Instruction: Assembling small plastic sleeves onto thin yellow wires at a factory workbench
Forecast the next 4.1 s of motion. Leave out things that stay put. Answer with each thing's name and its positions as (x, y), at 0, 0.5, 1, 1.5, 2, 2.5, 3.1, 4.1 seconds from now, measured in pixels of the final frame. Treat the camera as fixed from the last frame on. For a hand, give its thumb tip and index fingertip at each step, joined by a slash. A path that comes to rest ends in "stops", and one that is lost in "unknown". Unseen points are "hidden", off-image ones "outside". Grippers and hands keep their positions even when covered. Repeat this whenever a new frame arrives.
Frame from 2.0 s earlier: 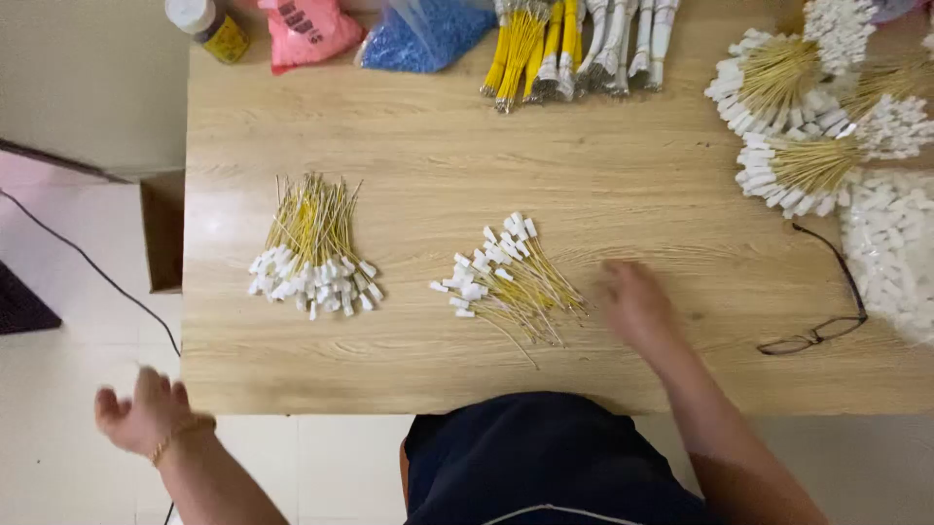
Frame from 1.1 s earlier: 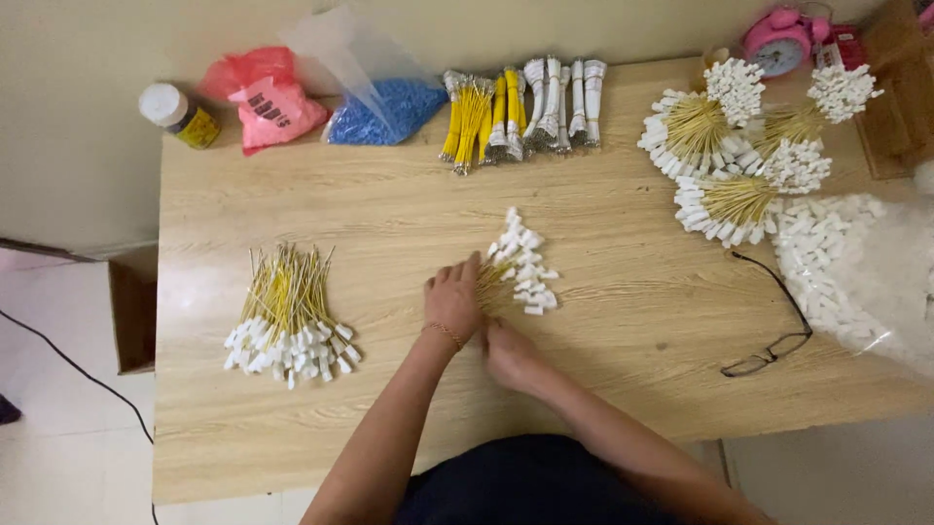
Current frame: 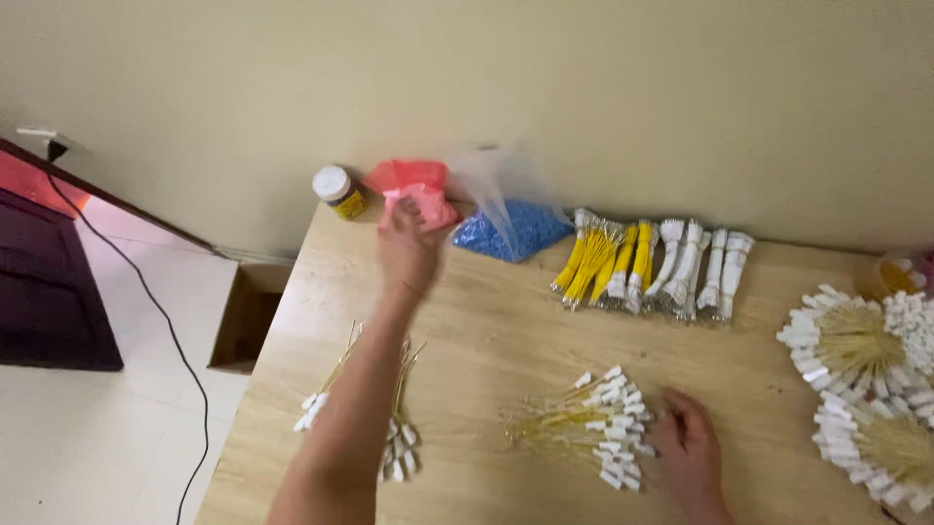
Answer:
pink plastic bag of connectors: (414, 190) (421, 203) (586, 374) outside outside outside (600, 508) (602, 524)
left hand: (459, 220)/(454, 217) (415, 187)/(407, 185) (569, 391)/(566, 388) outside outside outside (454, 479)/(486, 467) (449, 478)/(485, 464)
right hand: (664, 417)/(666, 395) (675, 407)/(668, 393) (588, 499)/(598, 429) outside outside outside outside/(614, 519) outside

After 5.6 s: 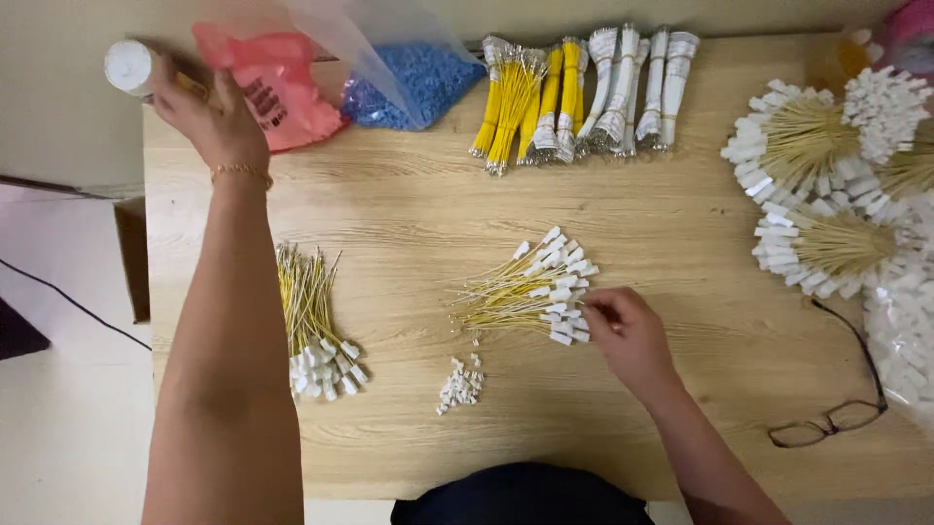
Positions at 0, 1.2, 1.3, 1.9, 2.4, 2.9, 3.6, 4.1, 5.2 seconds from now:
small pile of yellow wires with white sleeves: (528, 290) (532, 252) (528, 257) (513, 268) stops
yellow wire with white sleeve: hidden hidden hidden (576, 459) (545, 454) (533, 449) (546, 416) (575, 504) (599, 504)
tiny white plastic connector: hidden hidden hidden hidden hidden hidden hidden (516, 434) (537, 458)
left hand: (350, 136)/(330, 121) (520, 294)/(527, 274) (511, 309)/(515, 280) (543, 460)/(547, 441) (522, 451)/(521, 444) (529, 460)/(525, 455) (477, 349)/(472, 344) (505, 434)/(520, 417) (524, 462)/(538, 442)
right hand: (528, 293)/(516, 276) (571, 296)/(568, 276) (589, 317)/(580, 303) (621, 486)/(612, 473) (566, 484)/(558, 456) (538, 452)/(541, 453) (547, 421)/(545, 411) (552, 502)/(553, 508) outside

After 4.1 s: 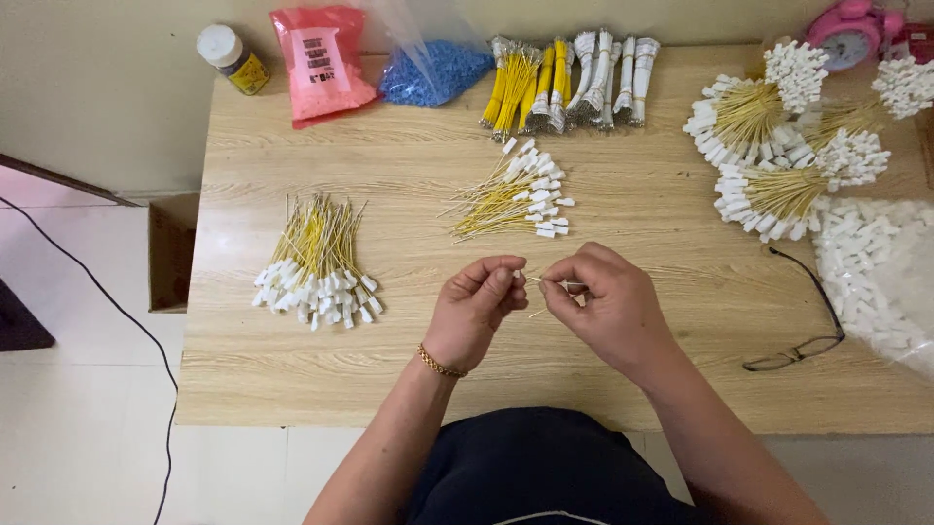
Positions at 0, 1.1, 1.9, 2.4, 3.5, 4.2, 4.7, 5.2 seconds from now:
yellow wire with white sleeve: (562, 283) (582, 285) (573, 291) (568, 285) (587, 281) (542, 292) stops
yellow wire with white sleeve: hidden hidden hidden hidden hidden hidden (555, 214) (555, 249)
tiny white plastic connector: (517, 274) (533, 282) (535, 285) (521, 279) hidden hidden hidden (509, 296)
left hand: (508, 271)/(520, 263) (523, 282)/(534, 272) (530, 283)/(536, 275) (511, 276)/(522, 268) (526, 290)/(533, 282) (508, 305)/(513, 291) (550, 238)/(536, 194) (489, 263)/(492, 260)
right hand: (544, 286)/(545, 285) (564, 278)/(560, 293) (545, 284)/(545, 288) (545, 290)/(542, 286) (540, 285)/(547, 291) (560, 214)/(563, 199) (575, 216)/(573, 205) (627, 239)/(635, 244)

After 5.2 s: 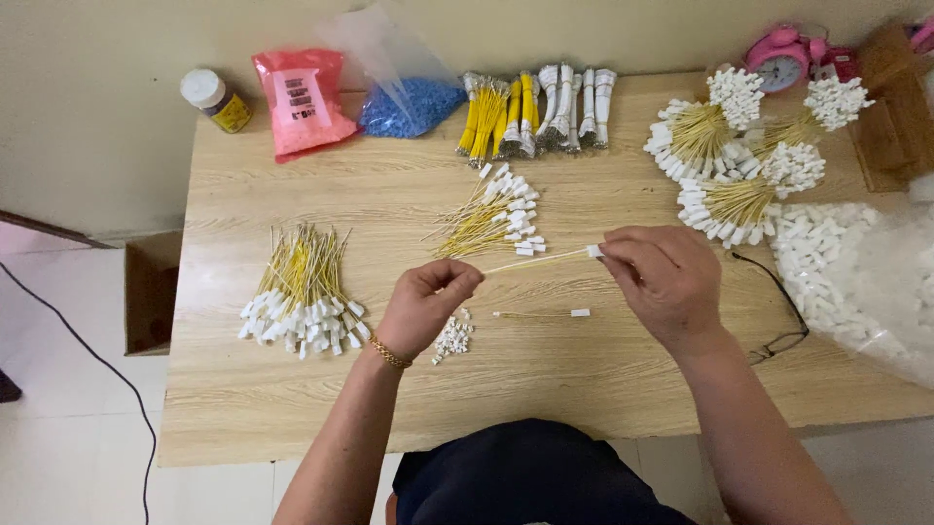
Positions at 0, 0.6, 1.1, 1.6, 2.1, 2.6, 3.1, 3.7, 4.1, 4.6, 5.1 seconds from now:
yellow wire with white sleeve: (537, 261) (499, 285) (521, 284) (547, 282) (575, 293) (576, 293) (574, 286) (553, 285) (544, 279) (555, 283) (572, 281)
tiny white plastic connector: hidden hidden hidden (467, 263) (510, 279) (516, 285) (513, 283) (514, 284) (508, 282) (512, 283) (521, 287)
left hand: (477, 278)/(479, 276) (491, 297)/(490, 297) (467, 308)/(467, 305) (474, 268)/(462, 266) (505, 281)/(510, 268) (508, 287)/(514, 276) (505, 285)/(511, 275) (509, 287)/(512, 276) (500, 284)/(505, 274) (504, 286)/(510, 276) (512, 291)/(516, 280)
right hand: (603, 247)/(610, 251) (507, 279)/(505, 284) (527, 286)/(526, 284) (526, 285)/(531, 283) (539, 283)/(542, 291) (542, 286)/(541, 294) (539, 277)/(540, 286) (530, 282)/(527, 282) (531, 300)/(525, 295) (538, 287)/(542, 286) (542, 282)/(548, 289)

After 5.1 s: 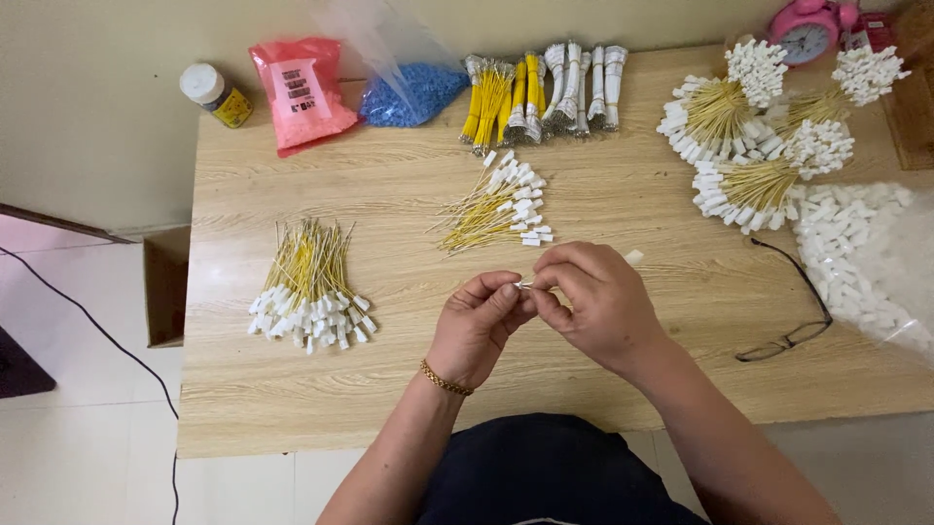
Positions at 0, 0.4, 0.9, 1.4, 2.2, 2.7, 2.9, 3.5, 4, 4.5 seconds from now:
yellow wire with white sleeve: (569, 280) (568, 287) (554, 295) (544, 302) stops
yellow wire with white sleeve: hidden hidden hidden (488, 246) (528, 267) (535, 287) (536, 277) (509, 280) (534, 263) (533, 274)
left hand: (510, 289)/(514, 277) (515, 295)/(518, 287) (507, 306)/(508, 303) (488, 292)/(490, 287) (519, 271)/(523, 267) (521, 290)/(532, 293) (501, 283)/(509, 280) (503, 281)/(503, 280) (484, 302)/(475, 293) (476, 302)/(471, 308)
right hand: (537, 282)/(543, 289) (527, 288)/(537, 294) (536, 252)/(537, 242) (523, 251)/(523, 235) (556, 273)/(553, 252) (549, 291)/(541, 280) (574, 277)/(567, 265) (515, 281)/(513, 280) (537, 265)/(538, 265) (537, 275)/(536, 274)

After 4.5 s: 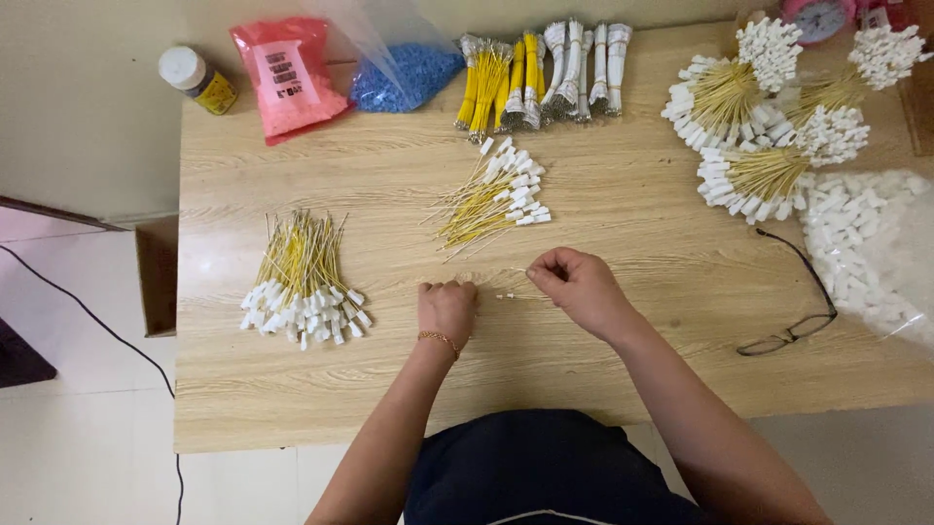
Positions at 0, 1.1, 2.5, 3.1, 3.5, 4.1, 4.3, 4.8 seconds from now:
yellow wire with white sleeve: (531, 273) (576, 306) (582, 288) (595, 279) (573, 295) (563, 289) (542, 282) (542, 282)
tiny white plastic connector: hidden (508, 276) (512, 270) (522, 271) (527, 275) (524, 283) stops
left hand: (474, 296)/(468, 302) (495, 272)/(508, 267) (499, 266)/(509, 263) (508, 267)/(517, 265) (517, 269)/(522, 266) (515, 277)/(514, 274) (468, 233)/(469, 225) (467, 250)/(468, 239)
right hand: (535, 274)/(534, 272) (540, 287)/(534, 299) (529, 290)/(533, 289) (552, 275)/(551, 287) (548, 277)/(550, 289) (536, 288)/(542, 285) (533, 264)/(532, 258) (497, 205)/(497, 197)

